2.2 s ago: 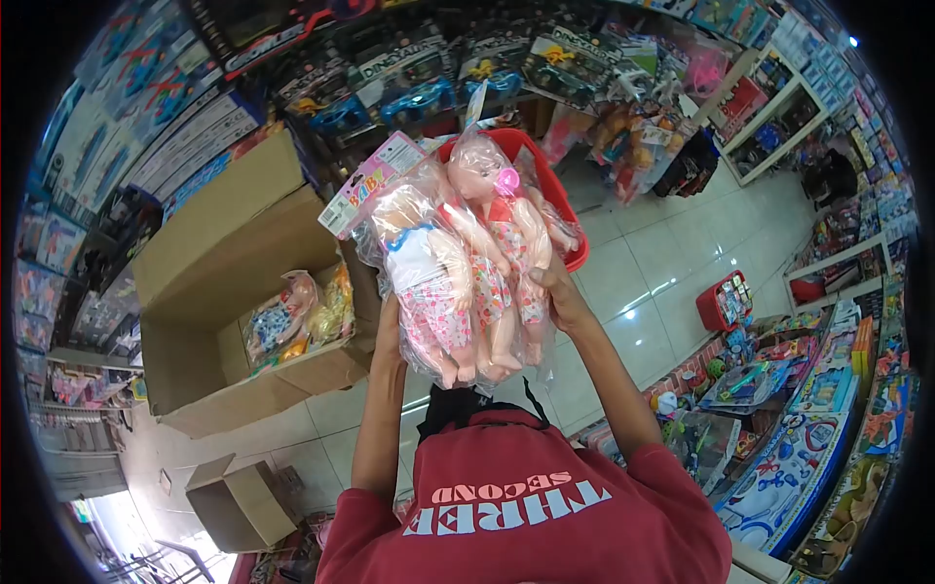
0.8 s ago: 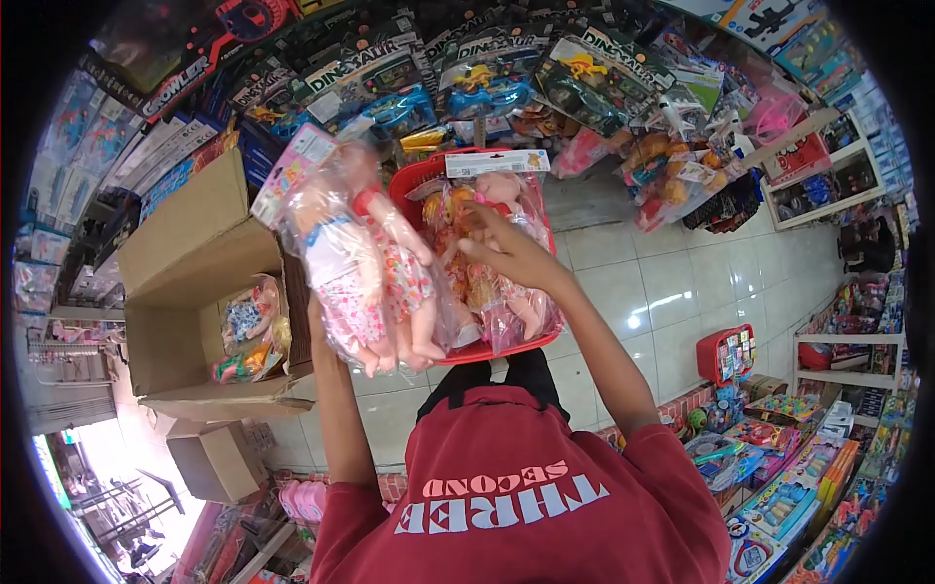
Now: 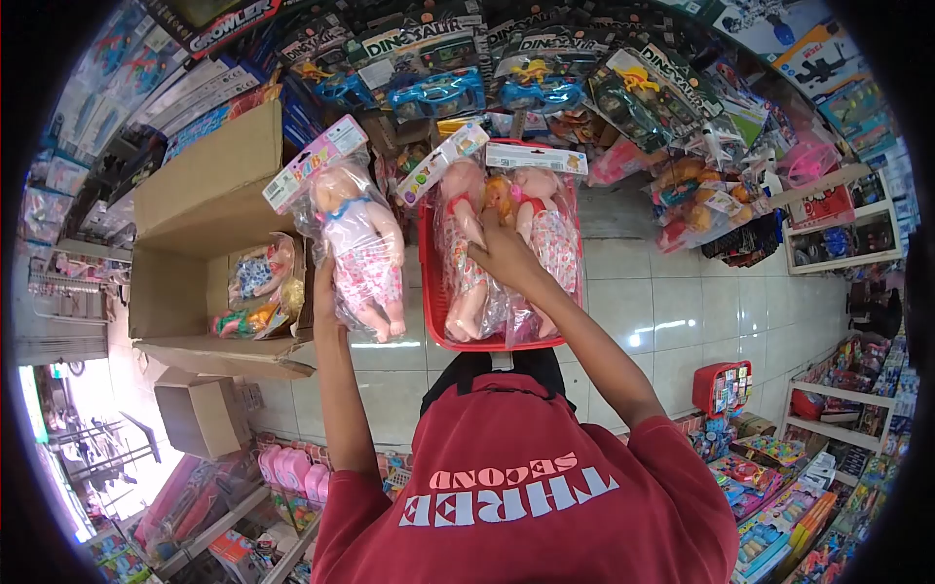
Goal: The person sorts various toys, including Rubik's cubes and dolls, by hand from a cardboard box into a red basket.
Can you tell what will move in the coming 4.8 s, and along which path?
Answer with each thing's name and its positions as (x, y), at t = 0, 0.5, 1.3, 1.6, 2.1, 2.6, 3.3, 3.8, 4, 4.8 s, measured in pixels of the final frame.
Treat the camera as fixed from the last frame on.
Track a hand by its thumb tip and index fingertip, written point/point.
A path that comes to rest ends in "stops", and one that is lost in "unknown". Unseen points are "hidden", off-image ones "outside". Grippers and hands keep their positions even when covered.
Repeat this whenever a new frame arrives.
bagged baby doll in red floral dress: (465, 245) (448, 244) (461, 311) (461, 311) (461, 242) (452, 241) (441, 238) (446, 225) (450, 223) (455, 232)
bagged baby doll in white and pink dress with blue collar: (359, 245) (375, 252) (451, 237) (473, 240) (525, 248) (517, 243) (487, 245) (489, 247) stops
left hand: (330, 253)/(350, 242) (345, 255)/(362, 243) (422, 229)/(442, 225) (424, 221)/(453, 223) (481, 256)/(480, 225) (456, 243)/(447, 225) (455, 244)/(444, 222) (491, 263)/(479, 228) (498, 266)/(482, 230) (512, 277)/(485, 232)
right hand: (472, 247)/(485, 221) (447, 256)/(463, 223) (485, 208)/(474, 202) (479, 208)/(496, 170) (513, 222)/(519, 179) (511, 202)/(532, 163) (492, 217)/(492, 193) (502, 226)/(498, 211) (526, 235)/(529, 197) (573, 243)/(588, 209)

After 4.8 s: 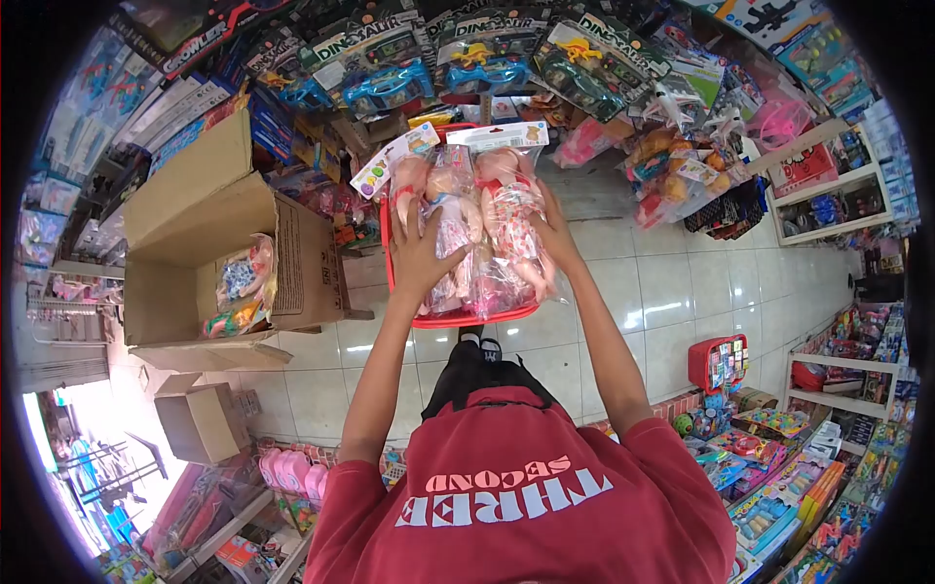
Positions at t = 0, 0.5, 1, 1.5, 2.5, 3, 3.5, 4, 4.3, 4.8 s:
bagged baby doll in white and pink dress with blue collar: (450, 231) (448, 224) (448, 227) (456, 209) stops
bagged orange-haired doll in gold dress: (271, 288) (271, 288) (271, 288) (271, 288) (271, 288) (271, 288) (287, 284) (223, 267) (177, 263) (145, 269)
bagged baby doll in blue floral dress: (240, 274) (240, 274) (240, 274) (240, 274) (240, 274) (224, 272) (220, 269) (165, 279) (126, 296) (126, 296)
left hand: (467, 250)/(438, 209) (459, 245)/(430, 207) (453, 247)/(425, 209) (405, 410)/(410, 409) (202, 383)/(204, 376) (207, 287)/(208, 275) (221, 284)/(225, 274) (205, 289)/(213, 254) (181, 280)/(185, 247) (137, 282)/(138, 277)
right hand: (527, 213)/(541, 179) (506, 217)/(541, 191) (540, 226)/(547, 206) (510, 374)/(520, 375) (218, 387)/(227, 388) (273, 258)/(276, 247) (305, 274)/(304, 260) (228, 247)/(232, 248) (173, 239)/(174, 240) (141, 253)/(129, 250)

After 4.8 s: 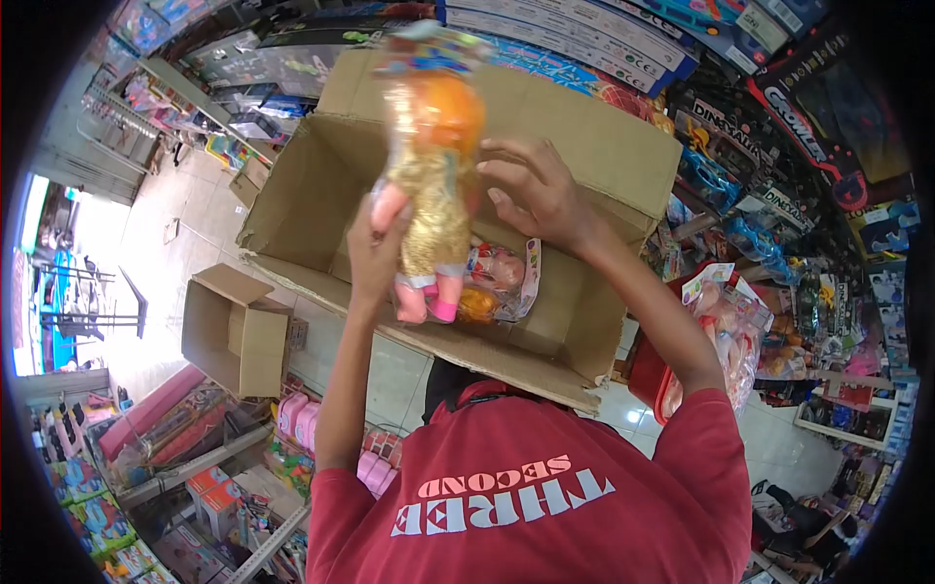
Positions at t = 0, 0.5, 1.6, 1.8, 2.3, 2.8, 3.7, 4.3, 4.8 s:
bagged orange-haired doll in gold dress: (431, 197) (356, 205) (448, 197) (468, 207) (467, 229) (451, 234) (345, 196) (358, 188) (373, 208)
bagged orange-haired doll in green dress: (467, 302) (453, 304) (512, 284) (513, 272) (533, 237) (509, 230) (404, 194) (419, 198) (438, 185)
bagged baby doll in blue floral dress: (482, 264) (482, 264) (482, 264) hidden hidden hidden (480, 267) (492, 264) (544, 251)
left hand: (407, 208)/(402, 196) (340, 231)/(324, 204) (432, 218)/(402, 187) (444, 231)/(418, 183) (460, 248)/(468, 228) (467, 229)/(465, 213) (343, 208)/(342, 192) (356, 206)/(357, 189) (355, 192)/(369, 180)
right hand: (496, 192)/(487, 169) (511, 341)/(497, 313) (525, 247)/(517, 233) (532, 218)/(529, 191) (524, 83)/(536, 66) (459, 104)/(455, 81) (501, 279)/(495, 248) (511, 272)/(509, 226) (578, 274)/(578, 221)

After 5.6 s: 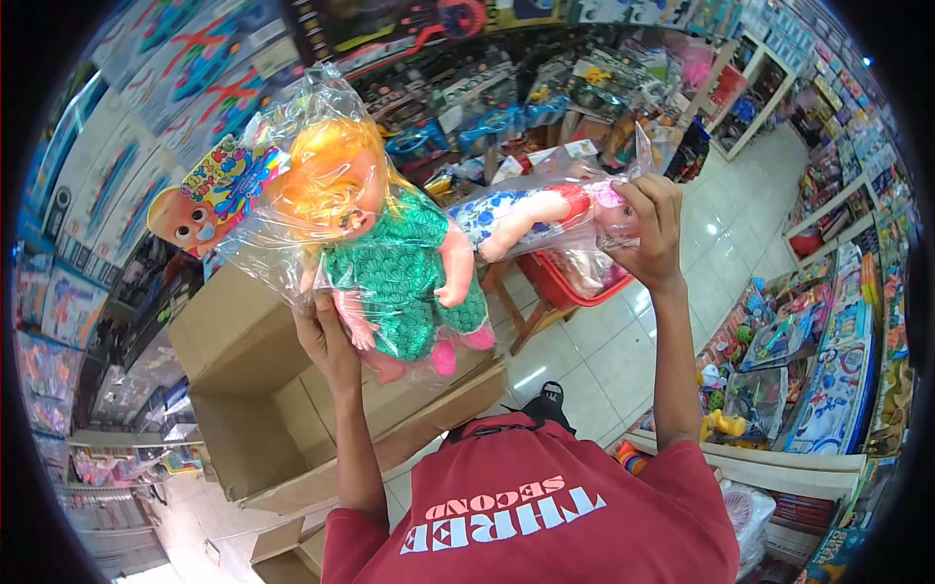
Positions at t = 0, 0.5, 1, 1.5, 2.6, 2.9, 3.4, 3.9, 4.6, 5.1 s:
bagged orange-haired doll in gold dress: (377, 358) (544, 308) (556, 289) (541, 273) (538, 284) (552, 277) (547, 199) (526, 231) (540, 233) (524, 235)
bagged orange-haired doll in green dress: (392, 263) (577, 219) (587, 208) (575, 191) (556, 204) (575, 194) (662, 153) (713, 154) (620, 181) (600, 195)
bagged baby doll in blue floral dress: (533, 216) (666, 207) (652, 183) (611, 192) (618, 196) (632, 172) stops
left hand: (314, 296)/(327, 286) (522, 231)/(517, 222) (545, 216)/(542, 216) (530, 196)/(528, 198) (516, 206)/(517, 208) (531, 196)/(532, 196) (533, 189)/(531, 190) (522, 229)/(509, 224) (531, 225)/(523, 219) (511, 235)/(505, 229)
right hand: (605, 226)/(619, 184) (708, 213)/(716, 181) (672, 171)/(658, 144) (611, 164)/(607, 139) (636, 179)/(628, 167) (634, 173)/(618, 153) (657, 152)/(647, 137) (694, 148)/(690, 132) (595, 196)/(591, 156) (592, 199)/(602, 173)

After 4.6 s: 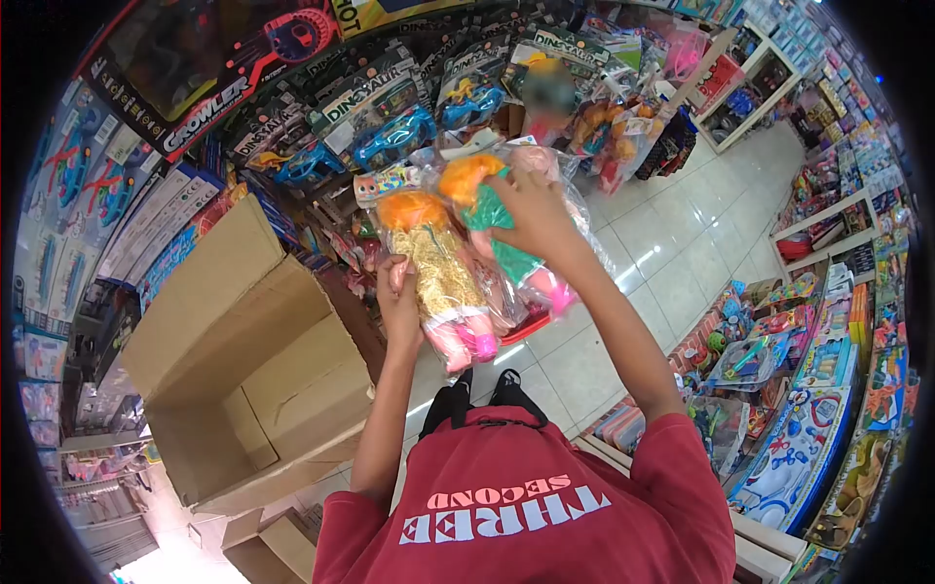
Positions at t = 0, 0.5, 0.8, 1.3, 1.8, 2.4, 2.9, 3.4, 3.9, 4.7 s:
bagged orange-haired doll in gold dress: (435, 270) (421, 269) (414, 264) (425, 242) (535, 221) (534, 224) (524, 224) (526, 228) (524, 233) (596, 275)
bagged orange-haired doll in green dress: (504, 231) (493, 237) (501, 236) (510, 241) (481, 245) (496, 257) (485, 252) (484, 249) (475, 254) (548, 258)
bagged baby doll in blue floral dress: (548, 182) (548, 182) (548, 182) (548, 182) (548, 182) (548, 182) (548, 182) (548, 182) (567, 199) (656, 264)
red plastic basket: (489, 255) (489, 255) (489, 255) (489, 255) (489, 255) (489, 255) (489, 255) (489, 255) (506, 262) (570, 284)
left hand: (414, 268)/(407, 261) (396, 277)/(390, 270) (384, 274)/(381, 269) (390, 244)/(386, 237) (526, 205)/(508, 187) (533, 220)/(508, 194) (518, 236)/(493, 205) (435, 235)/(424, 227) (420, 237)/(441, 229) (532, 221)/(536, 220)
right hand: (493, 234)/(491, 181) (499, 230)/(522, 193) (521, 216)/(531, 188) (525, 225)/(531, 196) (574, 195)/(561, 190) (568, 201)/(555, 185) (557, 204)/(544, 188) (594, 194)/(578, 190) (560, 196)/(540, 205) (652, 268)/(634, 263)

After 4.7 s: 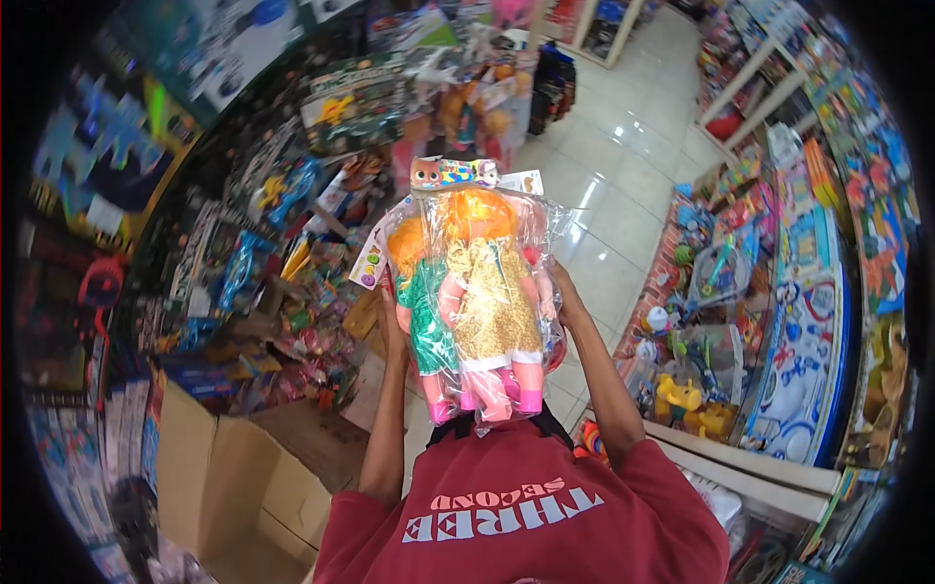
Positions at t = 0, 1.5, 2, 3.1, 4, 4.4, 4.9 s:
bagged orange-haired doll in gold dress: (489, 299) (689, 167) (699, 140) (687, 140) (680, 171) (687, 157) (693, 150)
bagged orange-haired doll in green dress: (425, 314) (669, 138) (686, 115) (678, 120) (672, 155) (678, 145) (683, 141)
bagged baby doll in blue floral dress: (538, 270) (714, 179) (721, 149) (702, 147) (692, 175) stops
red plastic basket: (476, 310) (673, 174) (688, 146) (679, 141) (673, 167) (679, 159) (679, 159)
left hand: (391, 287)/(401, 276) (658, 122)/(657, 135) (673, 106)/(670, 114) (671, 115)/(668, 121) (668, 150)/(660, 154) (673, 156)/(666, 151) (672, 148)/(663, 151)
right hand: (549, 260)/(532, 259) (716, 177)/(709, 186) (723, 150)/(716, 159) (700, 153)/(695, 156) (691, 178)/(689, 183) (683, 159)/(694, 164) (691, 158)/(700, 159)

